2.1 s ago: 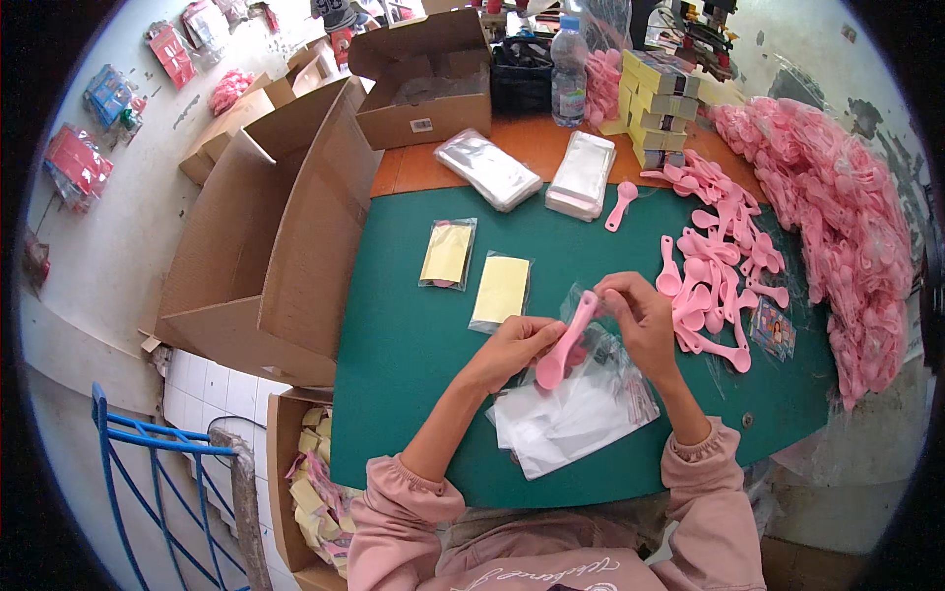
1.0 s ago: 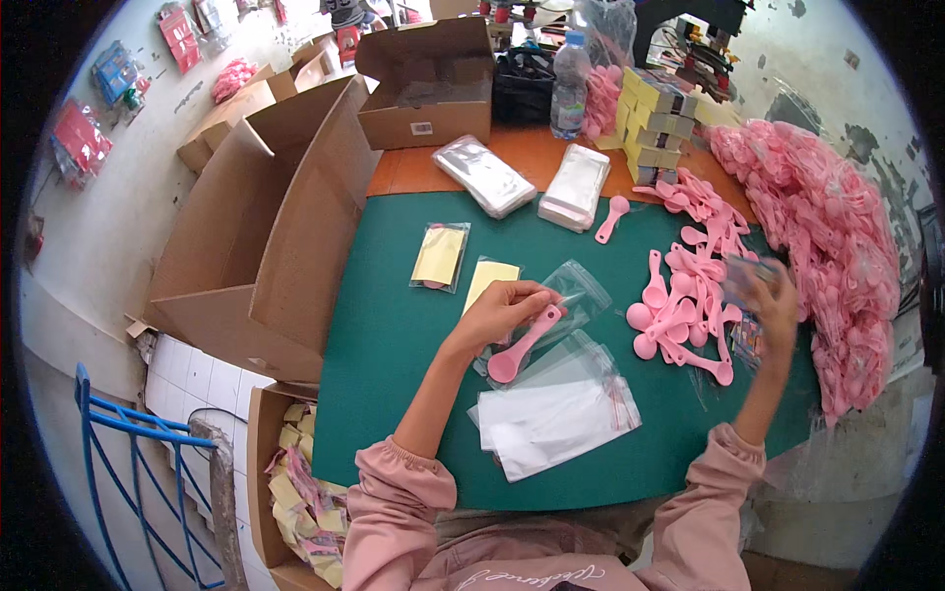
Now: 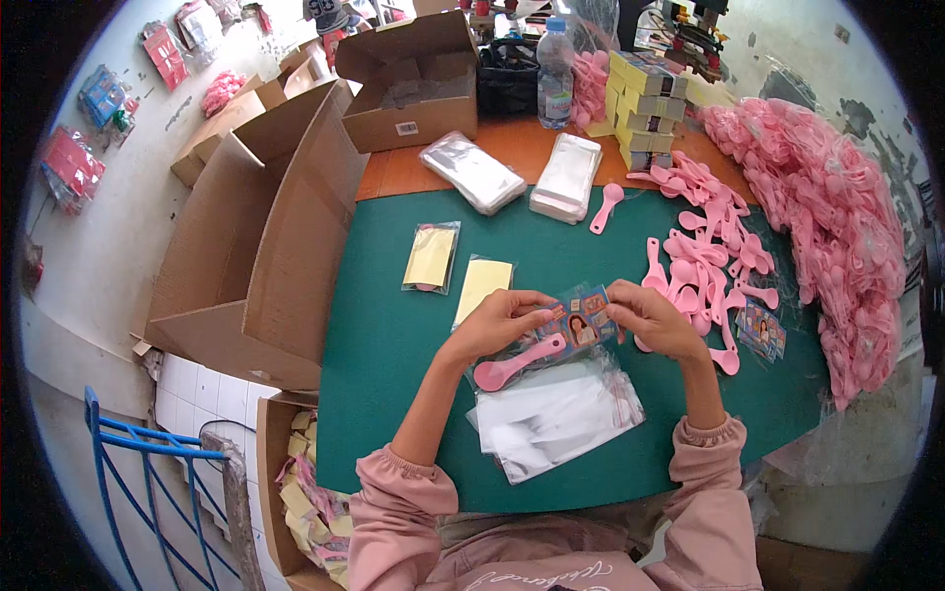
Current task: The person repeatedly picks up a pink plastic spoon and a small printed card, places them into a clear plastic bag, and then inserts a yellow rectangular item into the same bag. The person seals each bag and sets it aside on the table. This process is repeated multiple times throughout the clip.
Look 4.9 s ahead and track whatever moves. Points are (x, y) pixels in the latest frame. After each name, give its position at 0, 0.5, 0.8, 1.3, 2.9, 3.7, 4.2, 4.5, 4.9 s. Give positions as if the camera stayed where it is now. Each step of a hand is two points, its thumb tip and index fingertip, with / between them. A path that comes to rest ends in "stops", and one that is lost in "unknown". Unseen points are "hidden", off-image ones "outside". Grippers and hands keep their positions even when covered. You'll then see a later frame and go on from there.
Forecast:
sealed packet with yellow card: (430, 257) (430, 257) (430, 257) (430, 257) (430, 257) (430, 257) (430, 257) (430, 257) (455, 263)
sealed packet with yellow card: (483, 284) (483, 284) (483, 284) (483, 284) (483, 284) (483, 284) (483, 284) (483, 284) (482, 319)
clear plastic bag: (539, 343) (567, 343) (569, 342) (577, 291) (548, 309) (558, 312) (553, 311) (551, 310) (508, 305)
pink plastic spoon: (518, 362) (556, 359) (562, 359) (574, 291) (560, 333) (575, 340) (574, 340) (571, 339) (521, 341)
printed card with yellow back: (579, 321) (568, 331) (563, 331) (573, 284) (545, 294) (557, 300) (551, 299) (548, 298) (509, 295)
left hand: (556, 316)/(560, 308) (551, 348)/(546, 304) (539, 353)/(547, 315) (536, 328)/(542, 311) (542, 355)/(553, 340) (544, 361)/(538, 355) (542, 357)/(533, 347) (523, 337)/(514, 307) (489, 299)/(457, 263)
right hand: (599, 313)/(598, 307) (595, 337)/(598, 329) (596, 336)/(603, 331) (595, 323)/(599, 295) (735, 285)/(742, 253) (586, 347)/(589, 344) (584, 338)/(586, 330) (583, 335)/(578, 316) (528, 340)/(528, 310)

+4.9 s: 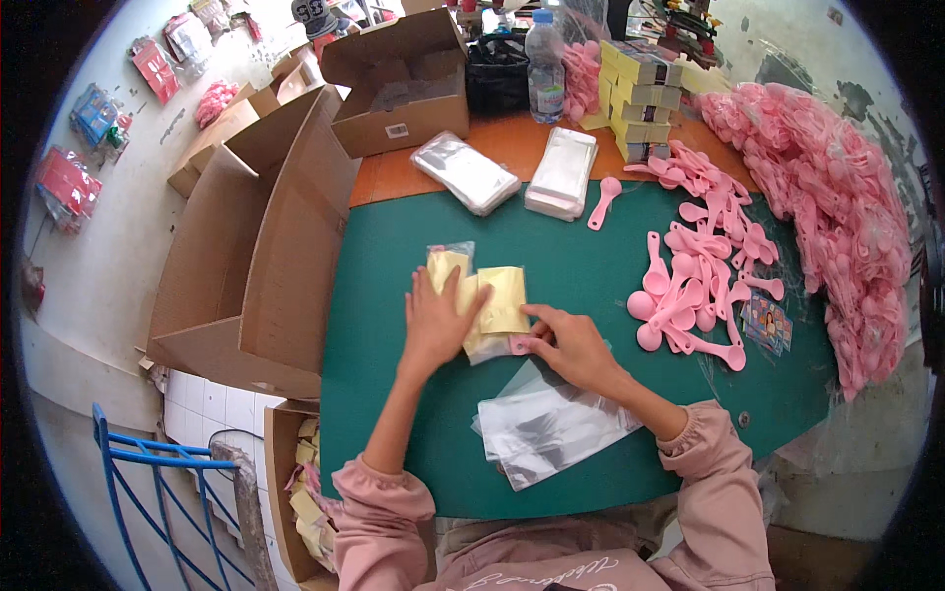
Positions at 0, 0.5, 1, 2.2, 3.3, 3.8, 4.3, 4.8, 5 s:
sealed packet with yellow card: (447, 266) (360, 377) (299, 438) hidden hidden hidden hidden hidden hidden
sealed packet with yellow card: (475, 325) (361, 380) (299, 438) hidden hidden hidden hidden hidden hidden
clear plastic bag: (503, 307) (364, 376) (299, 438) hidden hidden hidden hidden hidden hidden
pink plastic spoon: (518, 343) (347, 344) hidden hidden hidden hidden hidden hidden hidden
printed card with yellow back: (502, 298) (367, 374) (299, 438) hidden hidden hidden hidden hidden hidden
clear plastic bag: hidden (546, 372) (546, 372) (501, 356) (542, 325) (522, 301) (528, 330) (524, 339) (538, 351)
pink plastic spoon: hidden hidden (658, 309) (601, 304) (555, 335) (487, 350) (492, 360) (499, 364) (506, 373)
printed card with yellow back: (766, 321) (766, 321) (766, 321) (766, 321) (766, 321) (768, 309) (768, 301) (589, 313) (570, 337)
left hand: (484, 301)/(450, 266) (385, 411)/(315, 329) (293, 450)/(289, 448) (524, 320)/(522, 292) (537, 330)/(551, 320) (506, 289)/(534, 292) (527, 299)/(545, 314) (538, 306)/(551, 319) (548, 323)/(559, 321)
right hand: (525, 343)/(524, 311) (646, 322)/(628, 294) (662, 328)/(655, 306) (610, 276)/(614, 268) (588, 294)/(597, 290) (739, 295)/(737, 279) (795, 282)/(806, 275) (613, 286)/(617, 280) (576, 310)/(585, 295)

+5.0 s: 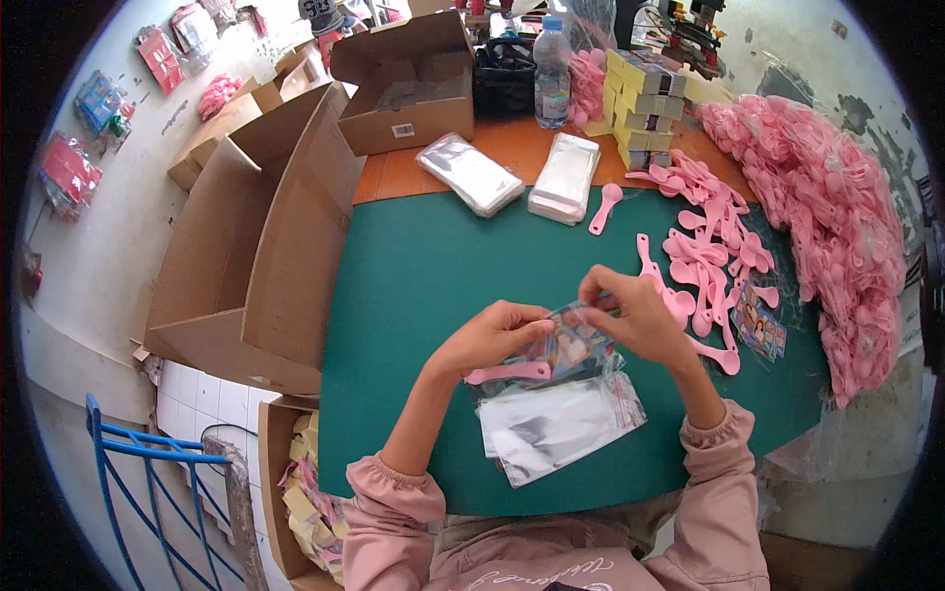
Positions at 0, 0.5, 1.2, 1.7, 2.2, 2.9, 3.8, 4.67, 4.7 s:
clear plastic bag: (539, 352) (546, 330) (530, 284) (534, 291) (531, 301) (535, 299) stops
pink plastic spoon: (506, 372) (538, 343) (535, 307) hidden hidden (544, 322) (555, 323) stops
printed card with yellow back: (570, 338) (545, 322) (535, 268) (535, 271) (528, 289) stops
left hand: (549, 324)/(560, 323) (509, 347)/(519, 304) (504, 326)/(496, 303) (518, 365)/(491, 287) (507, 338)/(486, 285) (516, 330)/(531, 311) (521, 343)/(518, 337) (521, 338)/(522, 310) (521, 338)/(521, 309)
right hand: (577, 312)/(586, 298) (569, 319)/(575, 312) (553, 357)/(542, 328) (519, 349)/(526, 334) (521, 373)/(526, 361) (749, 251)/(749, 245) (570, 335)/(570, 332) (569, 325)/(561, 304) (569, 325)/(562, 302)

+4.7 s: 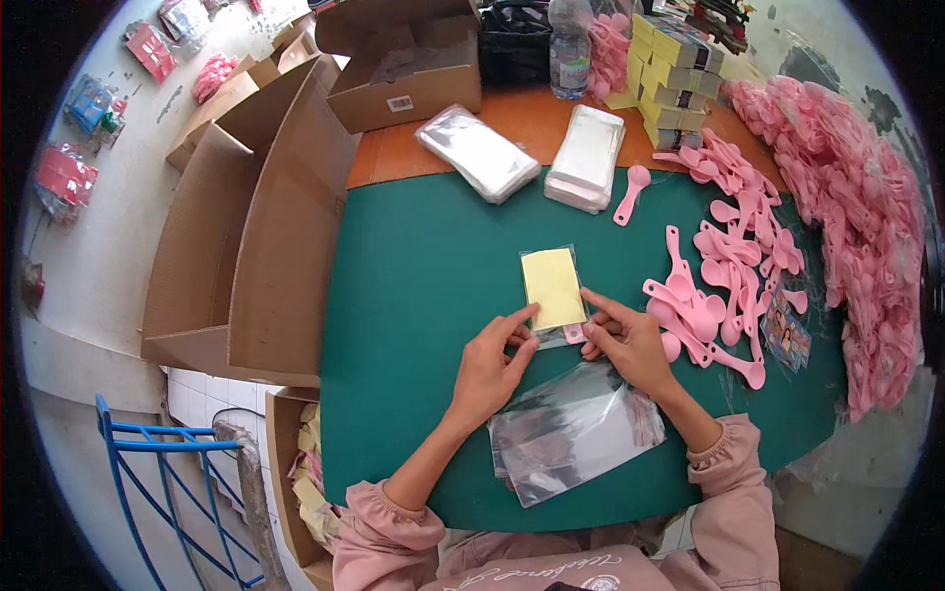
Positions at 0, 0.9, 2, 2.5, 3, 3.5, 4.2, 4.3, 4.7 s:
clear plastic bag: (555, 297) (485, 279) stops
pink plastic spoon: (573, 332) (486, 316) stops
printed card with yellow back: (554, 288) (486, 271) stops
clear plastic bag: hidden (587, 373) (570, 364) (561, 379) (583, 369) (574, 367) (571, 378) (570, 376) (585, 366)
pink plastic spoon: hidden (668, 317) (591, 353) (551, 392) (559, 400) (553, 398) (548, 401) (549, 400) (561, 394)
printed card with yellow back: (786, 335) (786, 335) (786, 335) (786, 335) (772, 315) (680, 313) (596, 367) (595, 366) (598, 360)
left hand: (536, 342)/(537, 309) (582, 368)/(591, 343) (578, 354)/(586, 327) (568, 332)/(583, 342) (566, 344)/(591, 353) (575, 340)/(600, 338) (584, 350)/(593, 344) (580, 351)/(589, 343) (582, 346)/(596, 295)
right hand: (589, 328)/(582, 301) (695, 287)/(704, 261) (633, 321)/(644, 307) (611, 373)/(595, 341) (771, 307)/(788, 280) (721, 311)/(717, 301) (707, 327)/(704, 334) (769, 286)/(750, 287) (679, 324)/(671, 303)

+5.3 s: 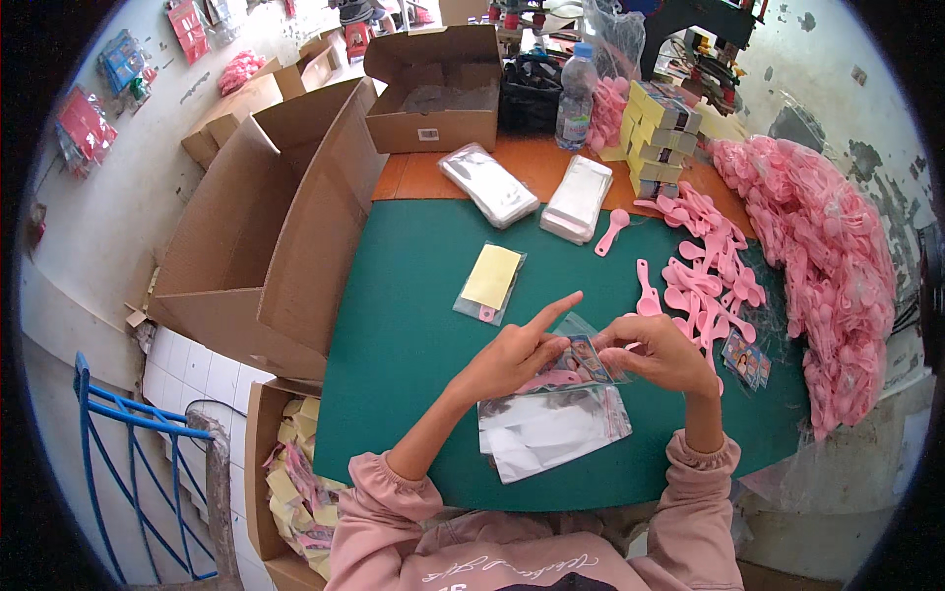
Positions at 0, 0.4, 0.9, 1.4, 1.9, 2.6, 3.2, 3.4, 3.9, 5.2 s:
clear plastic bag: (489, 282) (489, 282) (489, 282) (489, 282) (489, 282) (489, 282) (489, 282) (489, 282) (489, 282) (437, 257)
printed card with yellow back: (490, 276) (490, 276) (490, 276) (490, 276) (490, 276) (490, 276) (490, 276) (490, 276) (490, 276) (436, 252)
clear plastic bag: (569, 365) (576, 370) (576, 357) (557, 315) (556, 319) (563, 314) (562, 316) (559, 322) (558, 325) (487, 271)
pink plastic spoon: (549, 380) (562, 382) (566, 370) hidden hidden (573, 342) (577, 336) (573, 352) (578, 358) hidden
printed card with yellow back: (579, 358) (582, 364) (570, 350) (556, 295) (554, 301) (565, 299) (562, 299) (558, 311) (557, 317) (488, 262)
left hand: (564, 344)/(574, 292) (573, 358)/(585, 303) (533, 371)/(543, 318) (532, 344)/(527, 319) (532, 354)/(530, 331) (539, 358)/(549, 346) (529, 351)/(539, 341) (542, 372)/(543, 355) (540, 365)/(533, 357) (498, 304)/(486, 284)
right hand: (604, 356)/(597, 348) (598, 365)/(594, 354) (597, 357)/(611, 355) (572, 372)/(569, 347) (553, 382)/(556, 373) (736, 283)/(736, 276) (576, 362)/(583, 346) (581, 367)/(585, 357) (586, 353)/(594, 351) (641, 275)/(653, 265)

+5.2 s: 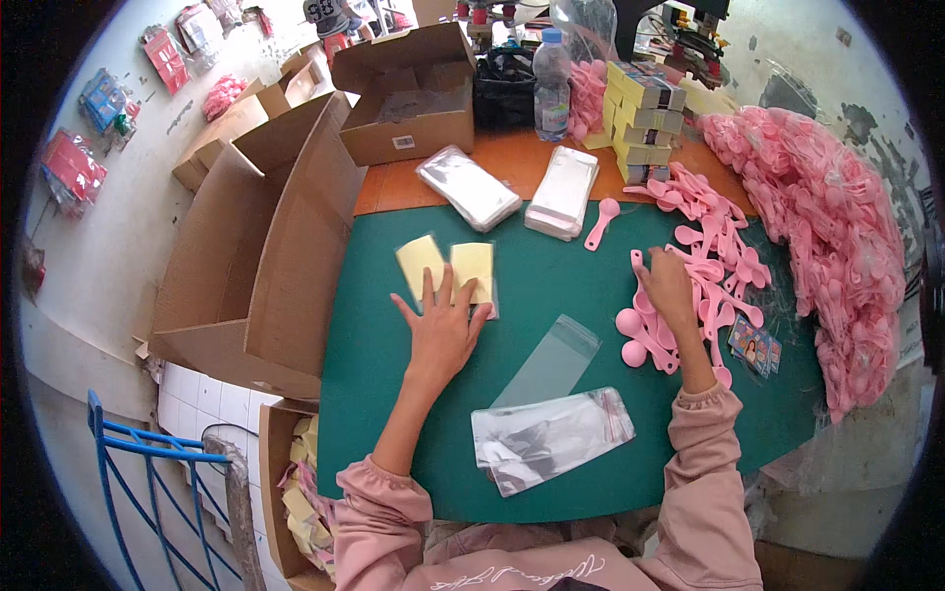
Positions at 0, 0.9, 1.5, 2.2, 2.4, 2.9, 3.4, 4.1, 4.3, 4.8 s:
clear plastic bag: (549, 365) (531, 372) (531, 367) (531, 364) (527, 363) (526, 352) (517, 336) (503, 375) (506, 377) (503, 369)
pink plastic spoon: (639, 269) (602, 320) (581, 321) (579, 329) (555, 352) (526, 380) (503, 373) (509, 384) stops
printed card with yellow back: (753, 346) (753, 346) (753, 346) (753, 346) (753, 346) (753, 346) (755, 339) (598, 339) (595, 324) (593, 350)
left hand: (489, 310)/(476, 290) (549, 350)/(556, 341) (548, 349)/(554, 338) (552, 348)/(558, 334) (548, 337)/(564, 333) (542, 327)/(567, 337) (519, 316)/(546, 322) (541, 338)/(560, 344) stops
right hand: (638, 266)/(651, 254) (627, 278)/(624, 269) (612, 297)/(619, 279) (605, 305)/(612, 285) (585, 318)/(592, 294) (637, 343)/(596, 328) (770, 343)/(783, 333) (627, 315)/(617, 302) (630, 308)/(621, 295) (622, 326)/(611, 317)

